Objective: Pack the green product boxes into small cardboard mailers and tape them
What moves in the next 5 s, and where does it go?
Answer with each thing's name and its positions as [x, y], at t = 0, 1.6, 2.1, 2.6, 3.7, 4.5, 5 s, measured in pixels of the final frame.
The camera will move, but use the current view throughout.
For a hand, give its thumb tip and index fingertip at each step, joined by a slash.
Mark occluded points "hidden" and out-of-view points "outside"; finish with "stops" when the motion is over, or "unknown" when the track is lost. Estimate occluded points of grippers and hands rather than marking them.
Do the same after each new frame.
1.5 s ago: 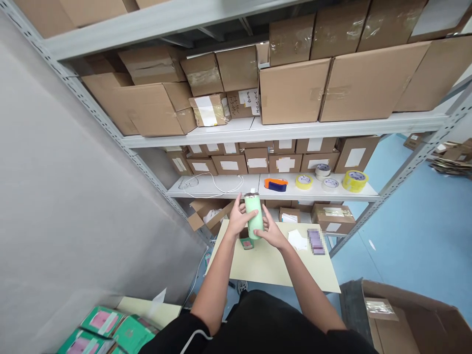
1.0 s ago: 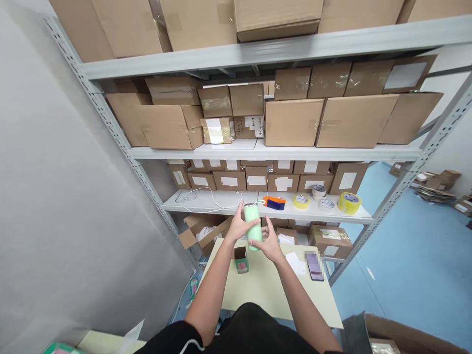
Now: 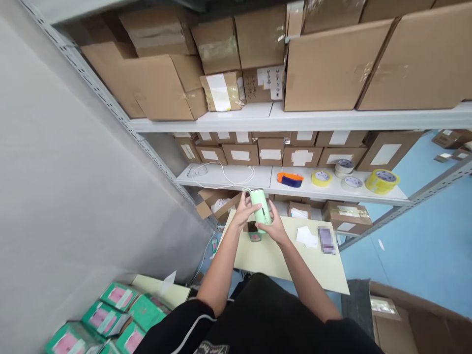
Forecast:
mint green bottle: [260, 209] [254, 229] hidden hidden hidden hidden hidden
green product box: [254, 232] [255, 229] [254, 229] [235, 214] stops
orange and blue tape dispenser: [290, 179] [290, 179] [290, 179] [290, 179] [288, 178] [292, 220] [317, 270]
left hand: [261, 204]/[247, 186] [248, 227]/[244, 222] [254, 228]/[250, 224] [232, 210]/[232, 208] [240, 204]/[242, 199] [238, 227]/[237, 225] [260, 242]/[260, 239]

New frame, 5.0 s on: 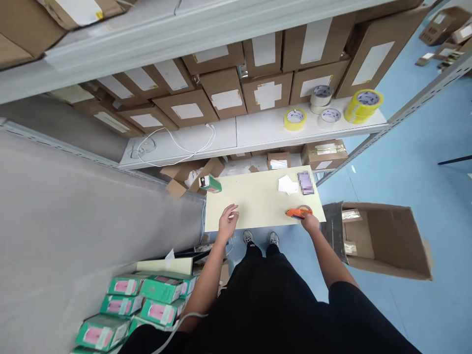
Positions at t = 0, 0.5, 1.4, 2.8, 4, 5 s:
small cardboard mailer: hidden hidden hidden outside outside [223, 221]
left hand: [238, 212]/[239, 207] [216, 232]/[218, 224] outside outside outside [201, 251]/[201, 231]
right hand: [304, 220]/[301, 214] [269, 218]/[271, 207] [164, 301]/[154, 289] outside outside [259, 236]/[256, 223]

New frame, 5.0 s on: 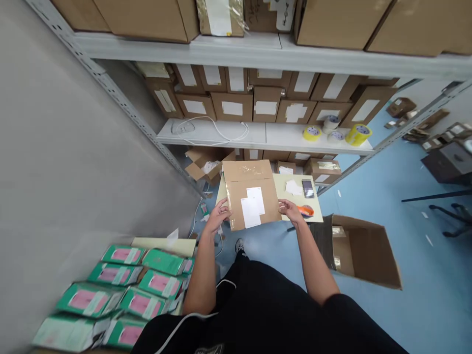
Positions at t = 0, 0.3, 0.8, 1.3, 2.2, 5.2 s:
orange and blue tape dispenser: [305, 210] [305, 210] [305, 210] [305, 210] [305, 210] [269, 188]
small cardboard mailer: [251, 194] [251, 181] [259, 181] [267, 181] [264, 184] [266, 189]
left hand: [233, 212]/[229, 199] [241, 189]/[238, 180] [256, 178]/[247, 173] [257, 170]/[247, 162] [258, 189]/[255, 188] [256, 175]/[255, 176]
right hand: [279, 211]/[276, 202] [268, 203]/[269, 194] [268, 197]/[266, 193] [281, 192]/[284, 186] unknown

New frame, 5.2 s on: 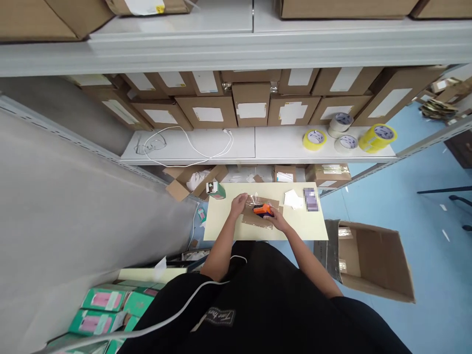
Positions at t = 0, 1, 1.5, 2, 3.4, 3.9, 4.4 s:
orange and blue tape dispenser: [264, 210] [260, 208] [258, 207] [259, 207] [289, 212] [300, 220] [302, 222]
left hand: [248, 195]/[247, 195] [240, 199]/[238, 201] [243, 200]/[240, 202] unknown
right hand: [263, 216]/[263, 208] [260, 209]/[259, 208] [259, 208]/[259, 208] [259, 208]/[260, 209] [289, 213]/[293, 210] [296, 224]/[297, 223] unknown

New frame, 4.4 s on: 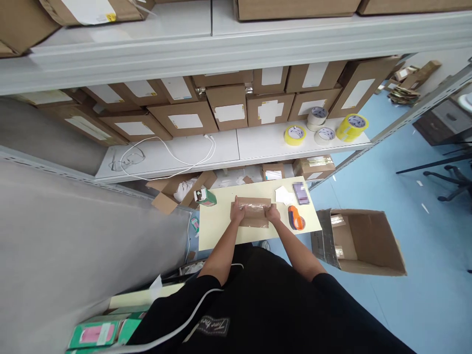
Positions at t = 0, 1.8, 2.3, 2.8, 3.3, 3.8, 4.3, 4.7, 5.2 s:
small cardboard mailer: [253, 210] [253, 199] [254, 202] [253, 202] [249, 201] [254, 211] [241, 226] [232, 242] outside
left hand: [246, 205]/[236, 197] [237, 212]/[230, 199] [241, 208]/[239, 207] [246, 216]/[241, 212] [245, 214]/[244, 209] [244, 222]/[244, 218] [239, 248]/[237, 244] [234, 266]/[230, 262] outside

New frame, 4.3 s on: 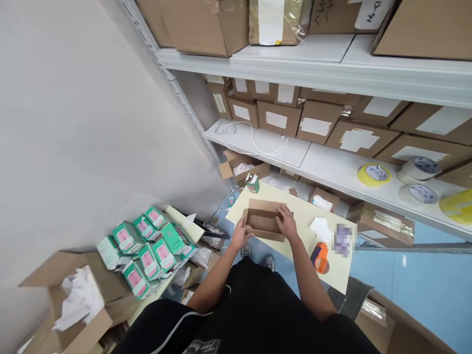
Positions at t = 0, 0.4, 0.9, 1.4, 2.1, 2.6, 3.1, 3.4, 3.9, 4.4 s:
small cardboard mailer: [265, 219] [251, 226] [181, 275] outside [120, 335] [113, 349] outside outside outside [211, 290]
piece of white packing paper: hidden hidden hidden hidden hidden hidden [68, 336] outside outside [205, 296]
left hand: [252, 235]/[253, 230] [241, 244]/[240, 239] [184, 298]/[181, 294] outside outside outside outside outside outside [202, 310]/[200, 306]
right hand: [278, 217]/[275, 209] [262, 216]/[260, 206] [180, 255]/[174, 245] [90, 333]/[77, 329] [94, 322]/[78, 308] [92, 314]/[91, 316] [69, 337]/[69, 338] outside outside/[97, 345] [222, 287]/[220, 269]

